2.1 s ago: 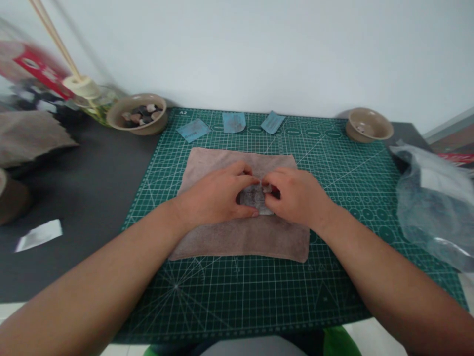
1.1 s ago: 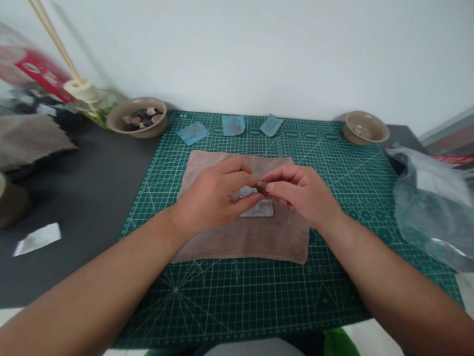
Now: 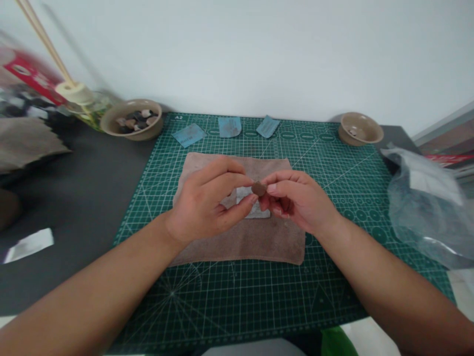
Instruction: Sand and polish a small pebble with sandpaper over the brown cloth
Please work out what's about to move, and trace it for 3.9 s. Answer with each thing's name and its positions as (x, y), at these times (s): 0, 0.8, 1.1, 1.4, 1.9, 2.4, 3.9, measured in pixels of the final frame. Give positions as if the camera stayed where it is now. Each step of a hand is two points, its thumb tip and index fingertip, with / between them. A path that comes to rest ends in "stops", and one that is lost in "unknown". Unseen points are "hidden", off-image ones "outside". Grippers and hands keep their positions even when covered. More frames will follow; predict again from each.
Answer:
small brown pebble: (258, 189) (260, 195) (263, 191) (265, 189) (259, 201) (259, 199) (257, 204)
left hand: (252, 195)/(254, 189) (254, 213)/(255, 202) (254, 215)/(255, 194) stops
right hand: (265, 190)/(260, 193) (257, 200)/(260, 198) (260, 199)/(264, 201) (261, 197)/(264, 199) (260, 201)/(260, 203) stops

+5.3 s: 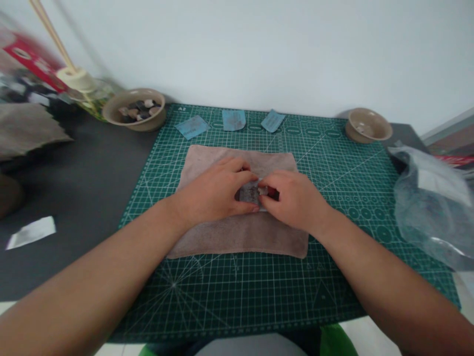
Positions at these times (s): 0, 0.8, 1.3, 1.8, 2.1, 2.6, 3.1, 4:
small brown pebble: (263, 191) (266, 182) (265, 182) (264, 184) (265, 184) (262, 189) (268, 180) (261, 191)
left hand: (256, 209)/(259, 185) (256, 208)/(264, 177) (256, 206)/(266, 168) (257, 205)/(267, 171) (257, 205)/(267, 174) (255, 201)/(266, 178) stops
right hand: (265, 193)/(263, 193) (265, 186)/(262, 183) (265, 187)/(262, 186) (265, 189)/(265, 187) (264, 187)/(264, 186) (263, 190)/(265, 192) (266, 187)/(265, 188) (263, 190)/(263, 191)

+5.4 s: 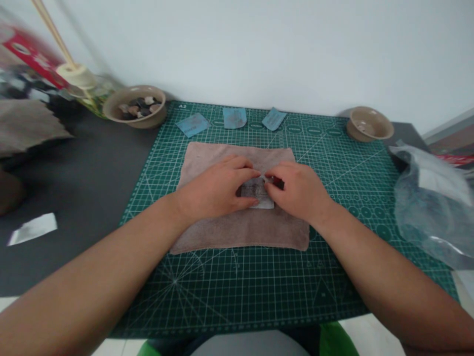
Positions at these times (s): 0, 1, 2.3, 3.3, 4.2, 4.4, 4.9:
small brown pebble: (268, 180) (260, 191) (266, 183) (266, 182) (269, 181) (264, 187) (259, 192)

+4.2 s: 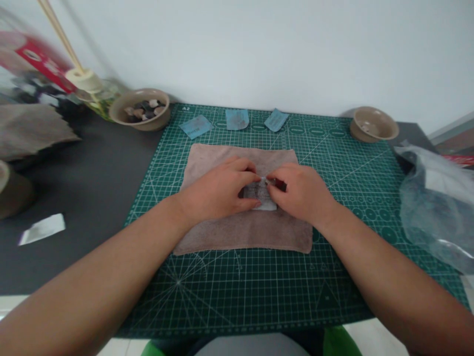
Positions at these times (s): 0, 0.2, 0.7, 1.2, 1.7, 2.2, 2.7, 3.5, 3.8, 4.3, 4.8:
small brown pebble: (271, 182) (266, 188) (261, 194) (271, 182) (270, 186) (262, 194) (271, 183) (271, 186) (271, 187) (264, 194) (268, 187)

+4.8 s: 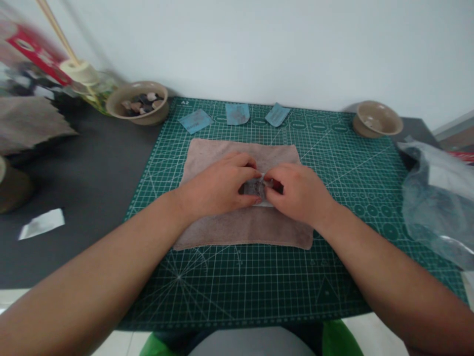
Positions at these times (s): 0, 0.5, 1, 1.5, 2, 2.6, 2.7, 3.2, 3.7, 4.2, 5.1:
small brown pebble: (268, 183) (273, 180) (262, 191) (269, 182) (273, 179) (273, 177) (264, 190) (270, 183) (272, 178) (265, 178) (264, 177)
left hand: (258, 199)/(262, 184) (258, 200)/(261, 184) (258, 199)/(259, 187) (258, 200)/(261, 184) (258, 200)/(261, 184) (258, 200)/(261, 183) (257, 199)/(260, 184) (258, 200)/(260, 183) (258, 200)/(261, 183) (265, 185)/(262, 181) (263, 185)/(264, 177)
right hand: (269, 186)/(268, 188) (269, 188)/(269, 189) (266, 189)/(264, 191) (268, 187)/(267, 188) (269, 187)/(267, 189) (269, 187)/(267, 188) (268, 189)/(265, 190) (269, 189)/(267, 190) (270, 185)/(266, 185) (271, 176)/(262, 177) (270, 177)/(273, 185)

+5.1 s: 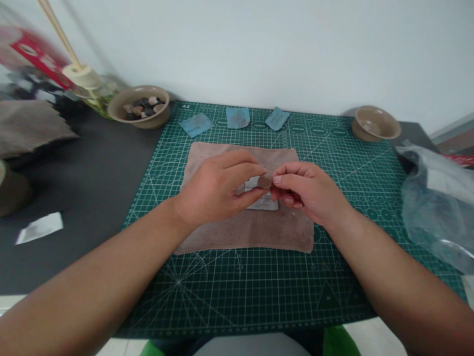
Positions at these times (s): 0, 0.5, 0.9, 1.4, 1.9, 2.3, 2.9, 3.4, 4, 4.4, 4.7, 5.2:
small brown pebble: (265, 181) (265, 182) (265, 181) (266, 182) (266, 184) (265, 185) (267, 189) (268, 187) (266, 187) (265, 185) (262, 184) (254, 179)
left hand: (264, 189)/(266, 181) (267, 193)/(264, 184) (266, 192)/(264, 189) (267, 191)/(263, 189) (266, 193)/(264, 190) (265, 192)/(265, 189) (260, 203)/(261, 186) (260, 203)/(260, 186) (260, 204)/(260, 187) (264, 193)/(263, 186) (261, 189)/(261, 190) (250, 185)/(256, 182)
right hand: (271, 181)/(275, 188) (270, 180)/(275, 189) (268, 177)/(273, 188) (270, 191)/(266, 184) (268, 192)/(268, 187) (274, 191)/(267, 184) (270, 190)/(270, 192) (270, 191)/(269, 193) (268, 190)/(265, 191) (269, 189)/(266, 187) (268, 189)/(267, 171) (264, 197)/(268, 182)

